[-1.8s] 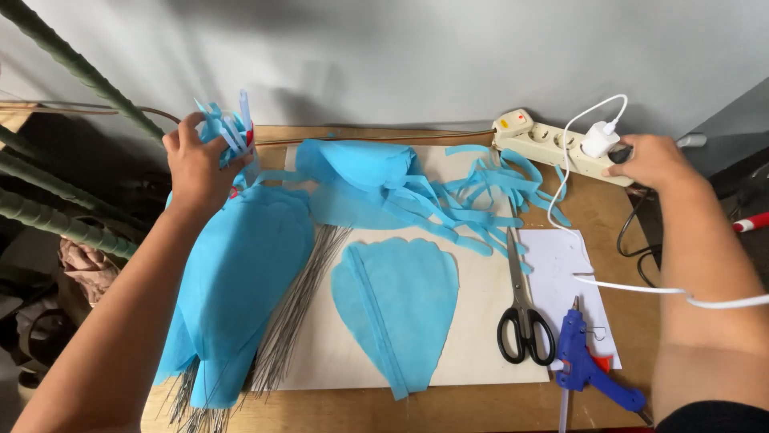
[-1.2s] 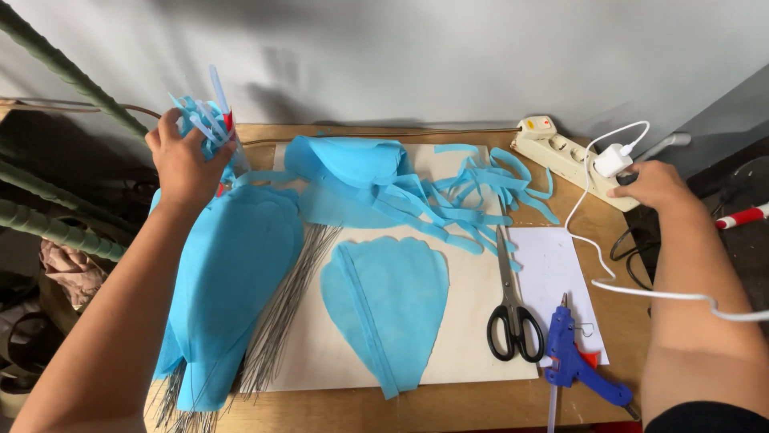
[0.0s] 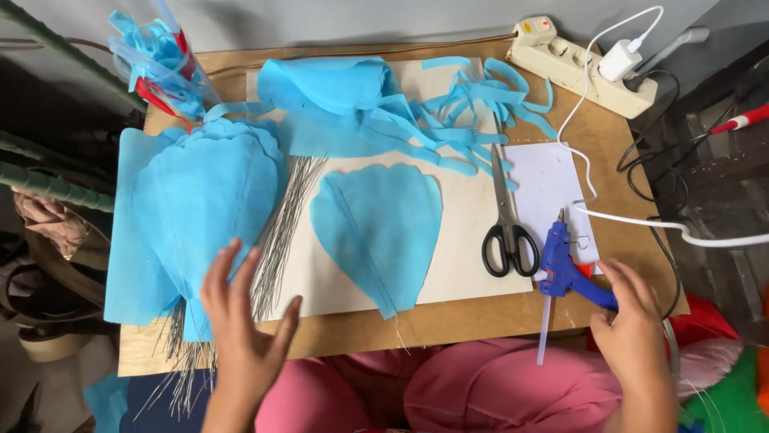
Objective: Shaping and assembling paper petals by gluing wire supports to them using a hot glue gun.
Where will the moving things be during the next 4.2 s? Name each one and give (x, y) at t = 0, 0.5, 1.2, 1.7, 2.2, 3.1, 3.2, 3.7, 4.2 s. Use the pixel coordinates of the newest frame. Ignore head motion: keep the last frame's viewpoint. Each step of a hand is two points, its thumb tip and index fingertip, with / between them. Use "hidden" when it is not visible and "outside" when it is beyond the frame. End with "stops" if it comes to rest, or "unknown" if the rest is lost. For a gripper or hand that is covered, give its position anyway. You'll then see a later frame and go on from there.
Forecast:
white charging cable: (591, 192) (591, 192) (591, 192) (638, 126) outside outside outside (675, 111) (672, 149)
left hand: (301, 296)/(256, 249) (365, 302)/(352, 264) (374, 301)/(358, 268) (373, 305)/(359, 270) (370, 306)/(356, 274) stops
right hand: (606, 320)/(600, 263) (614, 267)/(604, 256) (630, 227)/(628, 204) (588, 120)/(580, 100) outside (759, 18)/(742, 16) outside (716, 99)/(719, 103) (655, 213)/(654, 186)

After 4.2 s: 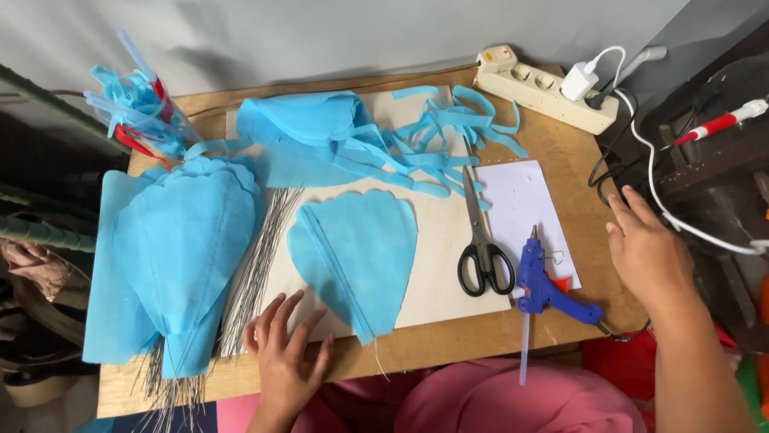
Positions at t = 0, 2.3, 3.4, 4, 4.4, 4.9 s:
bunch of blue paper strips: (442, 136) (442, 136) (418, 119) (417, 130) (407, 120) (400, 132)
left hand: (332, 337)/(321, 310) outside/(360, 411) (401, 261)/(387, 196) (394, 234)/(380, 197) (373, 210)/(358, 216) (368, 218)/(356, 225)
right hand: (614, 229)/(613, 201) (532, 355)/(512, 336) (418, 162)/(410, 144) (456, 195)/(448, 186) (408, 152)/(400, 154) (303, 178)/(288, 183)

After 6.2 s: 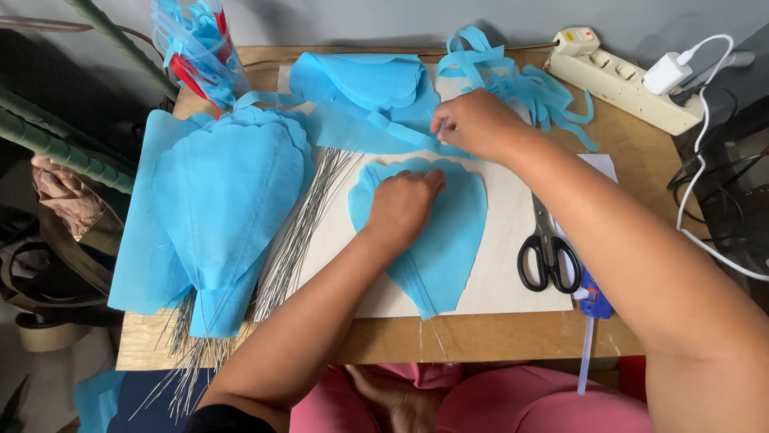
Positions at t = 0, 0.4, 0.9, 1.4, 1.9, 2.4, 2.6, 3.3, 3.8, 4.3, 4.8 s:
single thin metal wire: hidden hidden hidden (335, 148) (366, 73) (496, 253) (475, 197) (482, 197) (480, 194) (495, 200) (490, 196)
left hand: (437, 190)/(435, 187) (443, 227)/(445, 183) (449, 227)/(443, 179) (447, 225)/(436, 181) (443, 188)/(429, 157) (495, 237)/(502, 232) (496, 232)/(504, 231) (493, 234)/(493, 231) (493, 227)/(491, 225) (501, 247)/(502, 239) (497, 248)/(499, 240)
right hand: (446, 138)/(440, 133) (474, 144)/(467, 141) (426, 155)/(420, 157) (350, 145)/(350, 146) (370, 95)/(366, 96) (507, 288)/(499, 286) (505, 308)/(492, 298) (493, 290)/(487, 281) (503, 290)/(494, 273) (494, 289)/(496, 275) (491, 291)/(491, 275)

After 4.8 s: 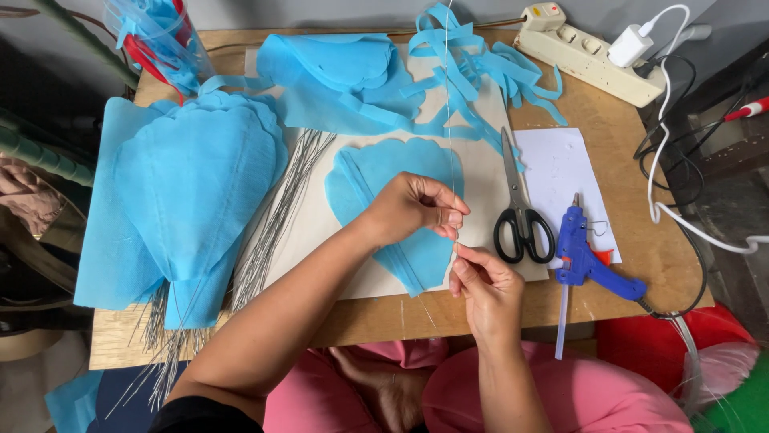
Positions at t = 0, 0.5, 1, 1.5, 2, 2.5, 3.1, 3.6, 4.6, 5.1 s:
single thin metal wire: (452, 168) (451, 165) (431, 167) (427, 165) (427, 165) (427, 167) (427, 169) (432, 214) (457, 277) (450, 275)
left hand: (461, 219)/(462, 211) (457, 217)/(461, 206) (437, 179)/(441, 171) (435, 176)/(436, 169) (435, 182)/(437, 175) (436, 182)/(436, 175) (435, 180)/(436, 173) (402, 141)/(411, 138) (434, 170)/(434, 169) (431, 167)/(436, 171)
right hand: (459, 263)/(459, 247) (457, 266)/(457, 248) (449, 251)/(448, 233) (440, 218)/(441, 209) (441, 224)/(439, 215) (442, 226)/(439, 214) (445, 226)/(440, 215) (457, 263)/(452, 254) (454, 243)/(444, 224) (449, 237)/(441, 205)

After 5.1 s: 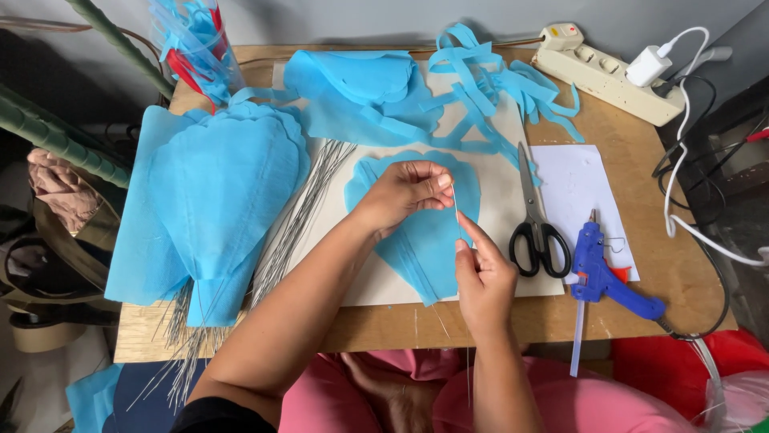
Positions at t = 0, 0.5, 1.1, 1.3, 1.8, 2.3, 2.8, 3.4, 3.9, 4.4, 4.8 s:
single thin metal wire: (464, 283) (463, 292) (467, 291) (465, 290) (465, 291) (463, 295) (456, 290) (463, 290) (513, 285) (518, 299) (515, 299)
left hand: (448, 178)/(452, 182) (447, 184)/(449, 195) (445, 170)/(453, 181) (452, 189)/(454, 188) (458, 196)/(458, 192) (453, 194)/(455, 193) (448, 183)/(453, 182) (443, 173)/(448, 174) (443, 175)/(452, 162) (441, 163)/(431, 190) (443, 170)/(436, 192)
right hand: (464, 245)/(457, 214) (455, 254)/(450, 223) (467, 249)/(465, 220) (465, 249)/(464, 219) (460, 248)/(460, 217) (458, 249)/(456, 217) (488, 254)/(510, 218) (452, 259)/(466, 231) (492, 262)/(497, 246) stops

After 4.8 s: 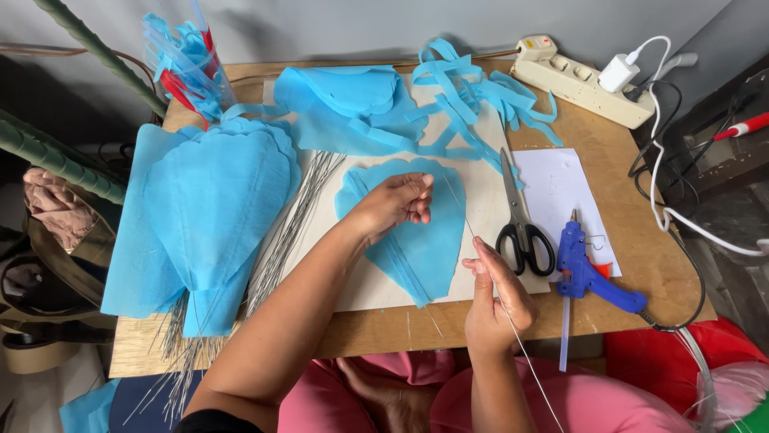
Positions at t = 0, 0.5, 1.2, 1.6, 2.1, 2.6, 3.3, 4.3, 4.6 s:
single thin metal wire: (502, 301) (490, 312) (478, 267) (477, 236) (468, 281) (458, 282) (474, 280) (456, 280) (446, 265)
left hand: (430, 178)/(424, 200) (440, 200)/(445, 206) (431, 189)/(438, 186) (413, 245)/(417, 230) (421, 277)/(430, 212) (430, 254)/(435, 201) (435, 259)/(434, 191) (436, 228)/(435, 205) (434, 203)/(442, 193)
right hand: (475, 265)/(482, 248) (464, 270)/(470, 254) (468, 268)/(477, 254) (550, 245)/(538, 233) (479, 198)/(474, 180) (448, 191)/(451, 178) (444, 197)/(445, 193) (451, 324)/(457, 334) (448, 329)/(454, 334)

